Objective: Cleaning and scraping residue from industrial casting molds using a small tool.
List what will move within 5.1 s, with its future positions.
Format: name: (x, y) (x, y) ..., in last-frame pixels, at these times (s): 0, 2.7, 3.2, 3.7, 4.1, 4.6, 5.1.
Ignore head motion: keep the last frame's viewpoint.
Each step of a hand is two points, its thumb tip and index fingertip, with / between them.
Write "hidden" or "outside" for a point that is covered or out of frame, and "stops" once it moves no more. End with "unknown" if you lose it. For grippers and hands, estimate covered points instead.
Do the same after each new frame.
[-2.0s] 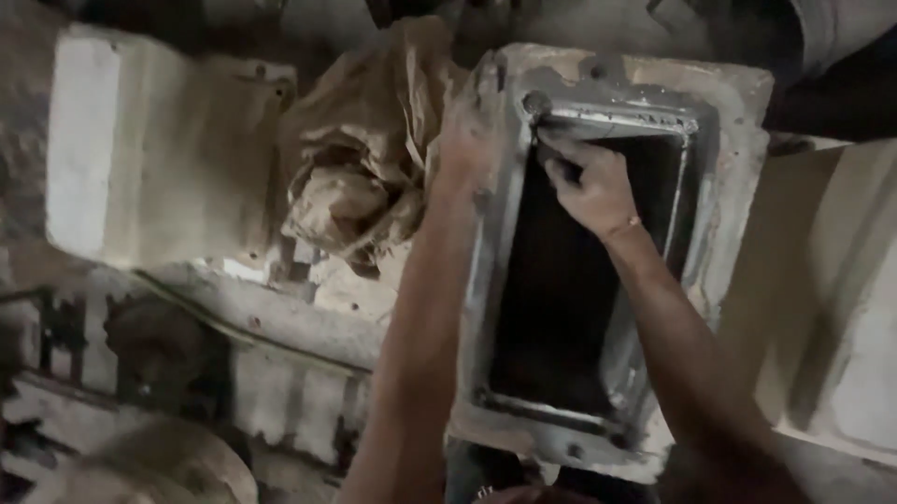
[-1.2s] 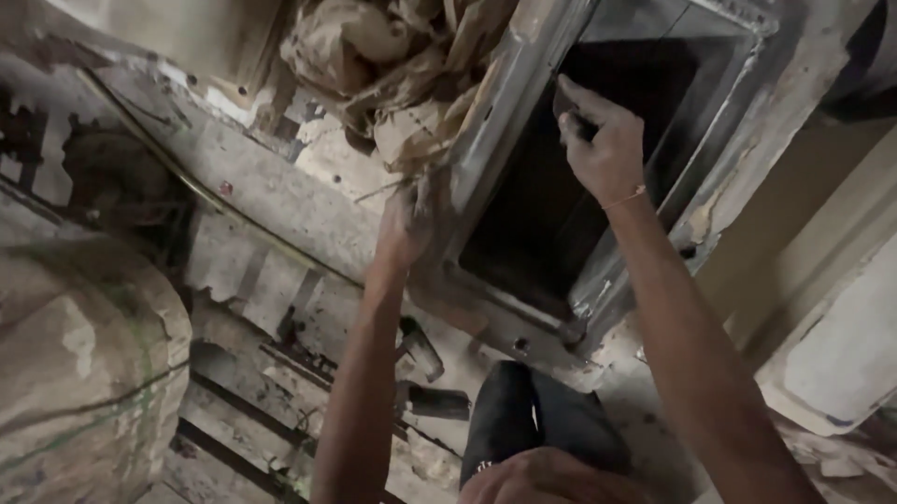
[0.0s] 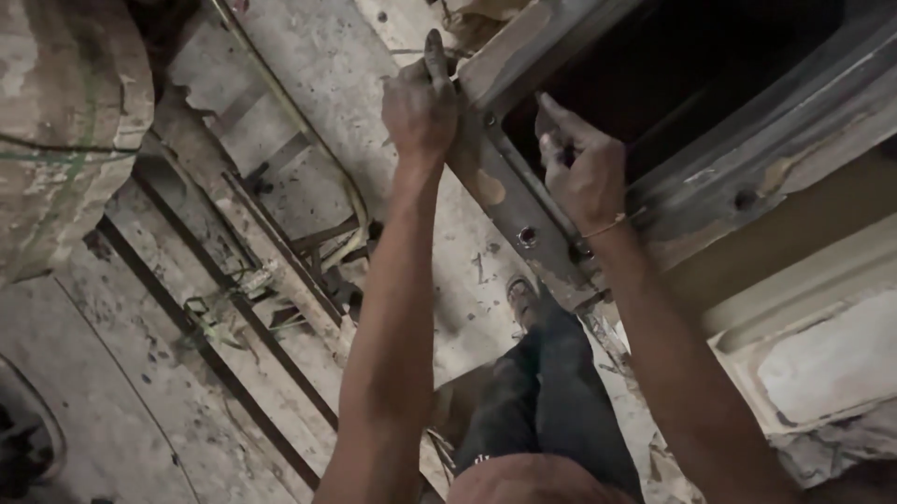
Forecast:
small metal scraping knife: (549, 123) (625, 222) (619, 230) (711, 159) (680, 208) outside outside
right hand: (550, 137)/(545, 96) (648, 213)/(619, 210) (650, 196)/(609, 206) (757, 148)/(714, 149) (686, 229)/(675, 209) outside (813, 21)/(859, 9)

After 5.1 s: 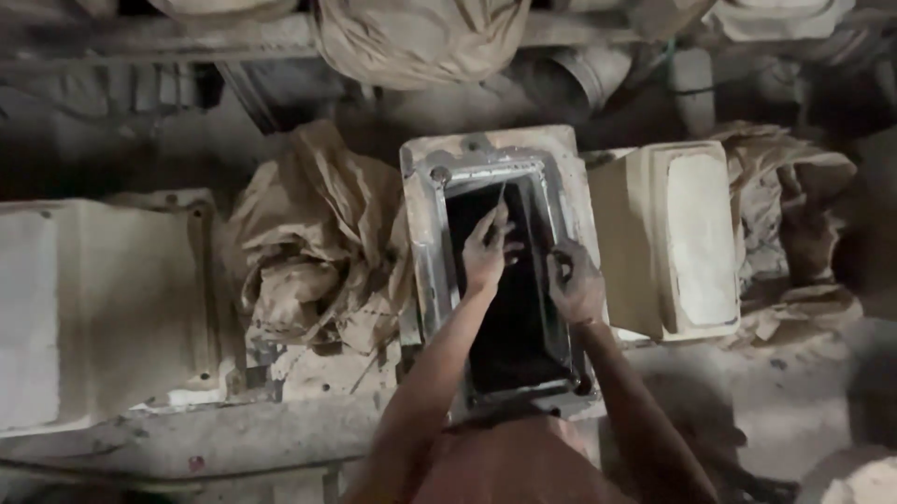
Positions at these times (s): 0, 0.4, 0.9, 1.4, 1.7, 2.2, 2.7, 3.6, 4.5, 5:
small metal scraping knife: (498, 213) (509, 205) (504, 200) (514, 204) (526, 199) (524, 195) (523, 194) (527, 193) (532, 241) (531, 283)
left hand: (501, 229)/(497, 209) (513, 219)/(509, 202) (513, 217)/(504, 198) (520, 210)/(510, 189) (527, 217)/(520, 195) (518, 208)/(520, 189) (517, 204)/(522, 190) (518, 207)/(523, 192) (520, 257)/(531, 241) (521, 294)/(533, 276)
right hand: (550, 259)/(559, 246) (550, 255)/(559, 242) (549, 254)/(561, 237) (552, 256)/(560, 235) (552, 254)/(559, 236) (557, 249)/(563, 240) (573, 233)/(576, 214) (577, 239)/(575, 224) (582, 240)/(581, 223) (596, 249)/(598, 244)

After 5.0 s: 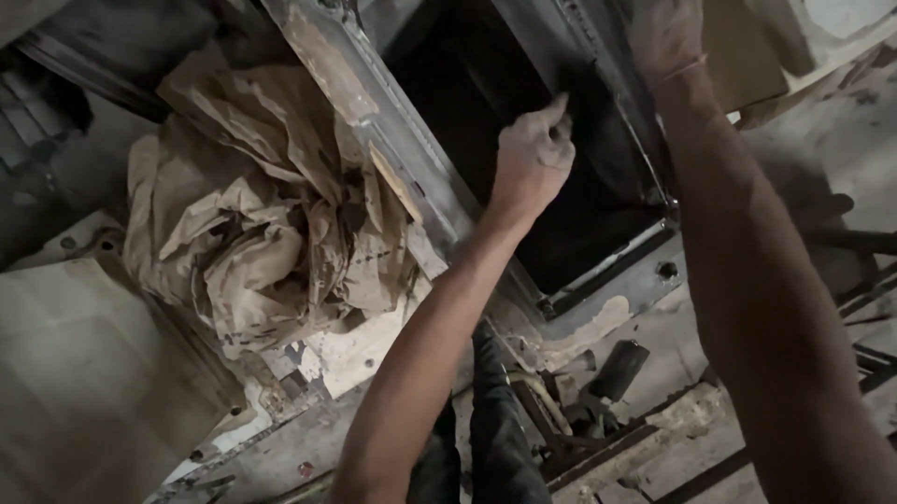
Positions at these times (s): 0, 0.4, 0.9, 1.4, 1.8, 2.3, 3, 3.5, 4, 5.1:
small metal scraping knife: (565, 104) (588, 153) (611, 194) (632, 215) (635, 217) (642, 221) (576, 236) (547, 378) (664, 401) (738, 187)
left hand: (556, 128)/(563, 91) (584, 172)/(587, 146) (603, 207)/(615, 191) (614, 228)/(613, 232) (610, 236)/(612, 240) (616, 236)/(602, 247) (573, 232)/(587, 225) (539, 405)/(524, 373) (614, 341)/(549, 258) (587, 188)/(583, 210)

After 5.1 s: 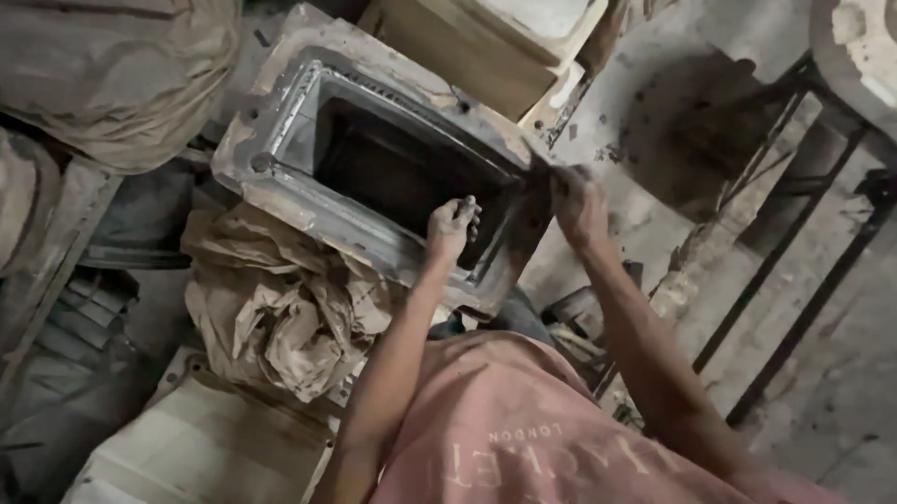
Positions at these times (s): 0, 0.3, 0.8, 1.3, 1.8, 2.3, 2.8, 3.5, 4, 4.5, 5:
small metal scraping knife: (547, 162) (555, 174) (554, 208) (509, 224) (526, 261) (484, 278) (443, 287) (552, 218) (502, 178) (514, 187) (523, 206)
handful of gray clay trimmings: (471, 218) (483, 218) (499, 212) (495, 216) (502, 196) (496, 196) (421, 238) hidden hidden (360, 357) (360, 357)
handful of gray clay trimmings: hidden hidden hidden hidden hidden hidden hidden hidden (497, 203) (498, 196) (472, 185)
left hand: (471, 198)/(477, 210) (472, 192)/(484, 209) (490, 191)/(506, 196) (491, 193)/(502, 195) (508, 202)/(510, 203) (497, 215)/(493, 220) (413, 224)/(424, 219) (407, 272)/(405, 263) (493, 178)/(502, 179) (490, 178)/(502, 180) (459, 164)/(469, 169)
right hand: (557, 176)/(555, 165) (564, 190)/(565, 178) (551, 220)/(552, 211) (516, 238)/(522, 230) (520, 274)/(522, 270) (491, 283)/(496, 283) (453, 300)/(459, 295) (553, 231)/(554, 225) (520, 199)/(521, 187) (525, 204)/(528, 198) (526, 214)/(527, 209)

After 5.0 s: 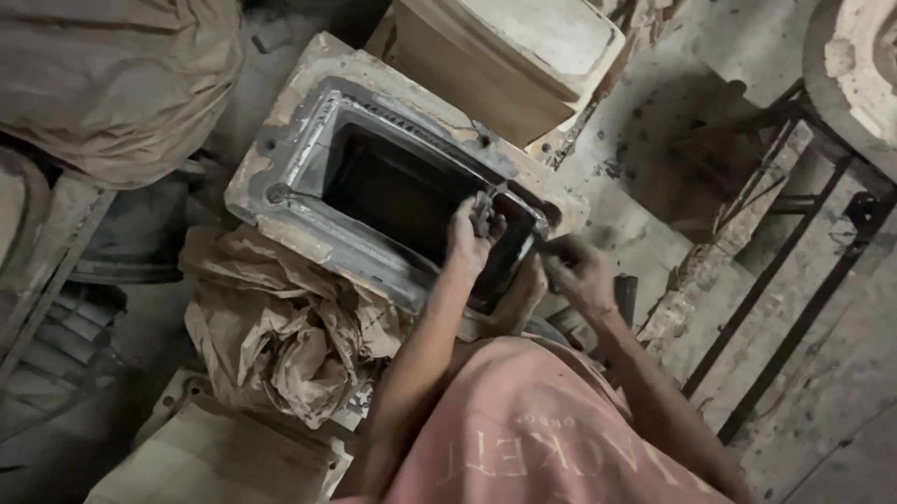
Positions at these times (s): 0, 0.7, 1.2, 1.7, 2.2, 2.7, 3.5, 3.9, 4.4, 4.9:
small metal scraping knife: (544, 246) (522, 153) (519, 150) (422, 102) (384, 127) (335, 89) (292, 91) (286, 86) (282, 129) (278, 99)
handful of gray clay trimmings: (486, 217) (468, 193) (458, 184) (415, 157) (409, 161) (362, 142) (354, 139) (351, 152) (341, 168) (331, 178)
left hand: (474, 196)/(484, 202) (442, 179)/(453, 174) (434, 170)/(442, 170) (385, 152)/(392, 140) (381, 155)/(387, 144) (334, 149)/(334, 134) (331, 145)/(329, 132) (334, 151)/(331, 140) (317, 169)/(312, 154) (312, 186)/(307, 174)
right hand: (547, 255)/(547, 249) (522, 168)/(528, 158) (517, 161)/(519, 156) (420, 101)/(425, 93) (401, 128)/(398, 118) (357, 93)/(359, 77) (305, 101)/(299, 90) (303, 93)/(296, 76) (305, 123)/(293, 112) (287, 115)/(291, 109)

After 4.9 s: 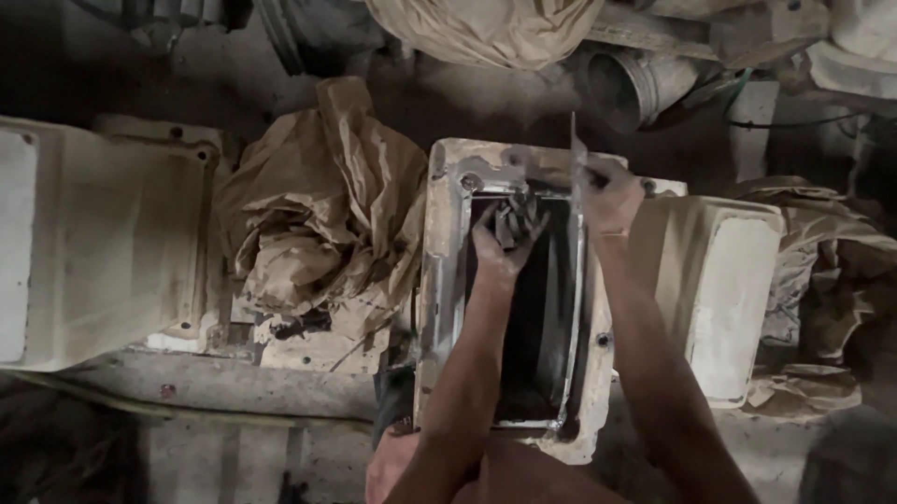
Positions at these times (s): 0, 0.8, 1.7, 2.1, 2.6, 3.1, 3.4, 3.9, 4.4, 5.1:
small metal scraping knife: (576, 157) (518, 141) (472, 144) (441, 196) (461, 202) (493, 177) (517, 193) (515, 293) (387, 455) (438, 192)
handful of gray clay trimmings: (514, 221) (508, 220) (507, 217) (514, 228) (515, 223) (509, 201) (509, 200) (502, 306) (363, 459) (374, 451)
left hand: (497, 205)/(509, 199) (486, 201)/(499, 190) (475, 203)/(481, 194) (482, 213)/(482, 205) (479, 216)/(485, 218) (482, 215)/(489, 204) (482, 219)/(489, 203) (459, 316)/(473, 296) (334, 490)/(335, 470) (472, 255)/(477, 236)
right hand: (565, 170)/(570, 169) (537, 147)/(542, 142) (486, 159)/(483, 148) (467, 180)/(449, 174) (481, 181)/(466, 177) (488, 197)/(480, 186) (523, 187)/(512, 176) (528, 292)/(519, 279) (404, 449)/(395, 437) (454, 196)/(445, 180)

